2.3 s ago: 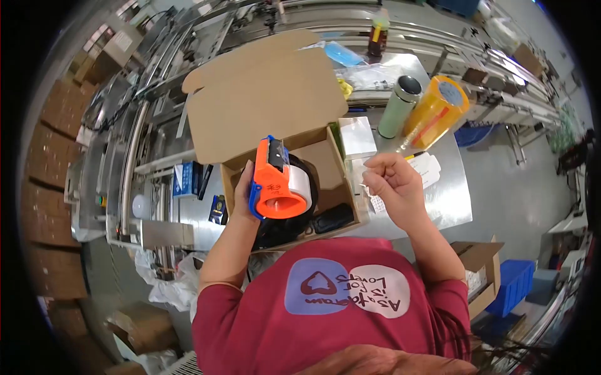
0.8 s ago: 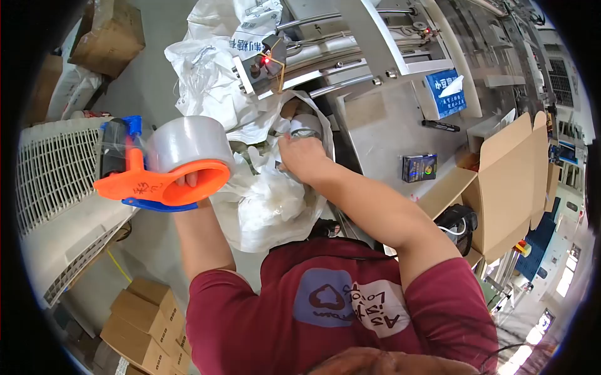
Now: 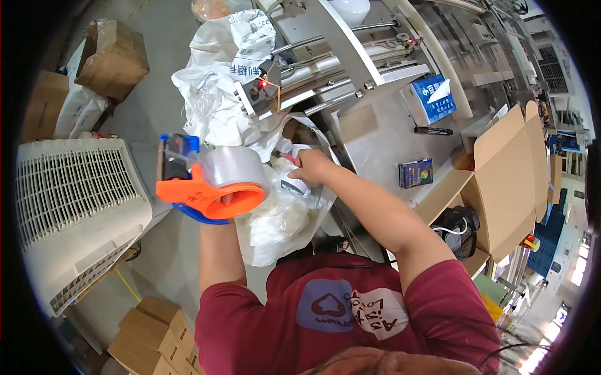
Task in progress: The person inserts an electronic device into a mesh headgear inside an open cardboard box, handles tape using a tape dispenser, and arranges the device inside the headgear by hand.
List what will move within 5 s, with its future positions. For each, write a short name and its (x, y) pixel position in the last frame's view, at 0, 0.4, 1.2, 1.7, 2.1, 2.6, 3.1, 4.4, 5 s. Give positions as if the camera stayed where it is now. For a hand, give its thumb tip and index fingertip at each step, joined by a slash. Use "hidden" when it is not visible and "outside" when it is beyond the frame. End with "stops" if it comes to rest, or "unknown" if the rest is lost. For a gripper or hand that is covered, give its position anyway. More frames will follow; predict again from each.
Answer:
orange and blue tape dispenser: (214, 183) (299, 177) (455, 293) (439, 319) (444, 333) (453, 321) (464, 295) (432, 339) (435, 324)
piece of clear tape: hidden hidden hidden hidden (462, 332) (468, 321) (482, 335) (474, 343) (469, 289)
left hand: (176, 167)/(199, 138) (250, 168)/(287, 145) (470, 312)/(464, 298) (448, 337)/(448, 323) (452, 354)/(451, 338) (461, 341)/(464, 325) (470, 317)/(470, 304) (431, 341)/(438, 333) (469, 291)/(469, 286)
right hand: (290, 178)/(300, 165) (359, 198)/(361, 187) (483, 315)/(484, 303) (463, 329)/(462, 326) (464, 334)/(462, 333) (471, 321)/(471, 317) (481, 335)/(483, 339) (475, 342)/(487, 336) (472, 287)/(469, 285)

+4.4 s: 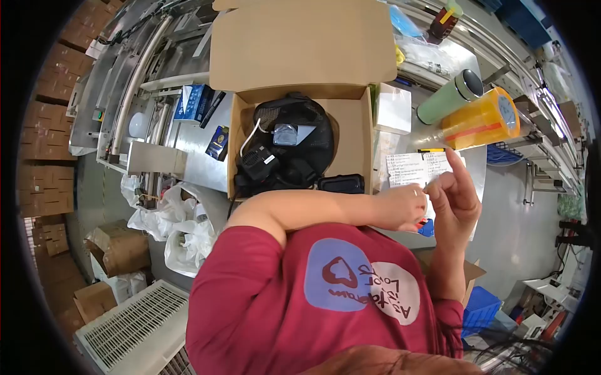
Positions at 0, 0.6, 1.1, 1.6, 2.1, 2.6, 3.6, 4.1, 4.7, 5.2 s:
orange and blue tape dispenser: (424, 225) (408, 205) stops
piece of clear tape: (426, 190) (288, 158) (270, 158) (274, 165) (282, 164) (270, 172) (284, 169) (284, 169) (278, 175) (289, 154)
left hand: (410, 231)/(415, 214) (279, 162)/(286, 156) (267, 162)/(272, 158) (270, 173)/(275, 162) (268, 174)/(272, 152) (264, 178)/(275, 145) (271, 173)/(283, 164) (275, 171)/(277, 172) (274, 178)/(275, 177) (271, 155)/(274, 145)
right hand: (426, 188)/(439, 158) (291, 152)/(294, 153) (272, 161)/(277, 149) (277, 168)/(282, 165) (292, 158)/(294, 158) (275, 169)/(277, 171) (291, 165)/(292, 169) (292, 166)/(294, 161) (281, 178)/(286, 177) (300, 159)/(304, 157)

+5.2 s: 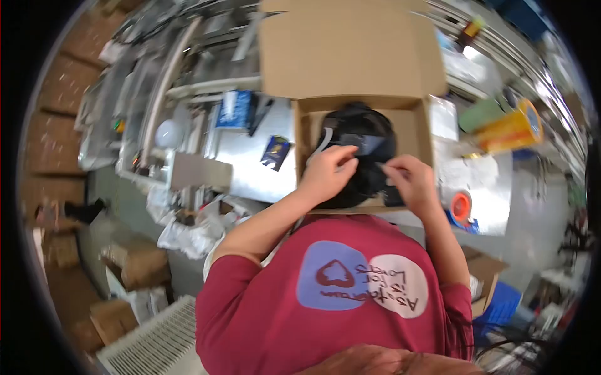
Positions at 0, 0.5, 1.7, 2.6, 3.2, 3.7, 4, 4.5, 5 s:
piece of clear tape: (376, 165) (379, 140) (360, 136) (360, 136) (359, 135) (361, 135) hidden hidden hidden
left hand: (355, 166)/(355, 155) (344, 160)/(355, 140) (347, 156)/(360, 136) (349, 159)/(363, 142) (347, 156)/(355, 135) (348, 156)/(355, 135) (348, 156)/(356, 134) (347, 153)/(356, 134) (340, 153)/(346, 129)
right hand: (388, 170)/(390, 167) (390, 144)/(392, 142) (360, 134)/(366, 137) (363, 134)/(369, 137) (363, 134)/(369, 136) (375, 126)/(371, 120) (373, 140)/(365, 132) (377, 135)/(368, 129) (379, 134)/(373, 129)

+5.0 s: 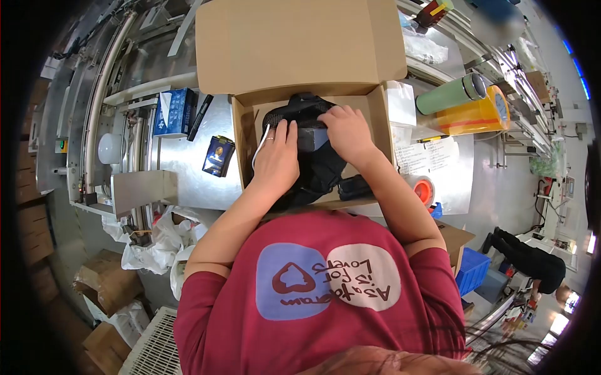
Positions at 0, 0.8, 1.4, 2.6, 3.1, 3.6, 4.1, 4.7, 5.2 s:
orange and blue tape dispenser: (424, 195) (424, 195) (424, 195) (424, 176) (422, 167) (418, 160) (417, 158) (397, 152) (349, 147)
black mesh headgear with device: (305, 145) (302, 146) (309, 149) (311, 152) (309, 147) (307, 143) (309, 144) (335, 144) (335, 144)
left hand: (288, 152)/(293, 125) (284, 172)/(289, 150) (312, 199)/(302, 197) (316, 179)/(310, 140) (309, 178)/(310, 142) (311, 159)/(296, 123) (294, 156)/(283, 137) (369, 159)/(365, 133) (335, 145)/(338, 127)
right hand: (331, 126)/(324, 121) (298, 149)/(294, 130) (447, 179)/(444, 187) (419, 185)/(427, 184) (417, 174)/(426, 174) (413, 168)/(423, 168) (412, 164)/(424, 166) (389, 176)/(399, 169) (411, 167)/(424, 147)

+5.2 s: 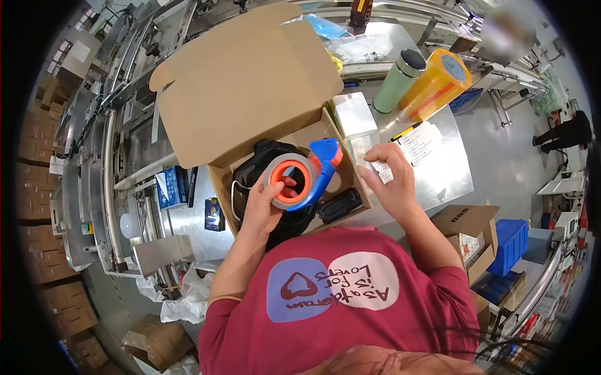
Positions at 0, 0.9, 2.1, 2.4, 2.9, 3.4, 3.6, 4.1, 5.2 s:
orange and blue tape dispenser: (300, 178) (310, 190) (293, 196) (292, 184) (299, 186) (344, 171) (378, 147) (404, 170) (378, 168)
piece of clear tape: hidden hidden (337, 171) (334, 173) (338, 174) (379, 158) (418, 179) (440, 190) (292, 211)
left hand: (281, 183)/(284, 165) (280, 179)/(283, 164) (292, 211)/(284, 203) (299, 209)/(280, 201) (305, 207)/(281, 203) (353, 183)/(330, 175) (390, 157)/(370, 149) (404, 194)/(397, 181) (283, 215)/(282, 214)
right hand: (354, 177)/(359, 154) (328, 206)/(324, 177) (343, 171)/(345, 170) (341, 174)/(344, 170) (344, 176)/(346, 170) (383, 165)/(386, 162) (425, 178)/(429, 175) (446, 190)/(443, 184) (301, 214)/(296, 189)

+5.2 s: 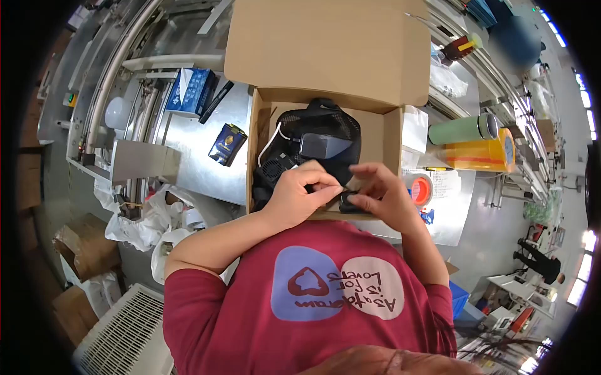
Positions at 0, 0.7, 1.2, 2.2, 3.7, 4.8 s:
piece of clear tape: (345, 191) (323, 163) (324, 162) (326, 137) (302, 132) (304, 129)
left hand: (336, 191)/(334, 189) (315, 161)/(317, 163) (315, 161)/(318, 162) (310, 169)/(310, 143) stops
right hand: (351, 199)/(357, 171) (328, 162)/(329, 160) (329, 160)/(330, 160) (334, 137)/(336, 136) (304, 130)/(310, 128) (308, 128)/(311, 128)

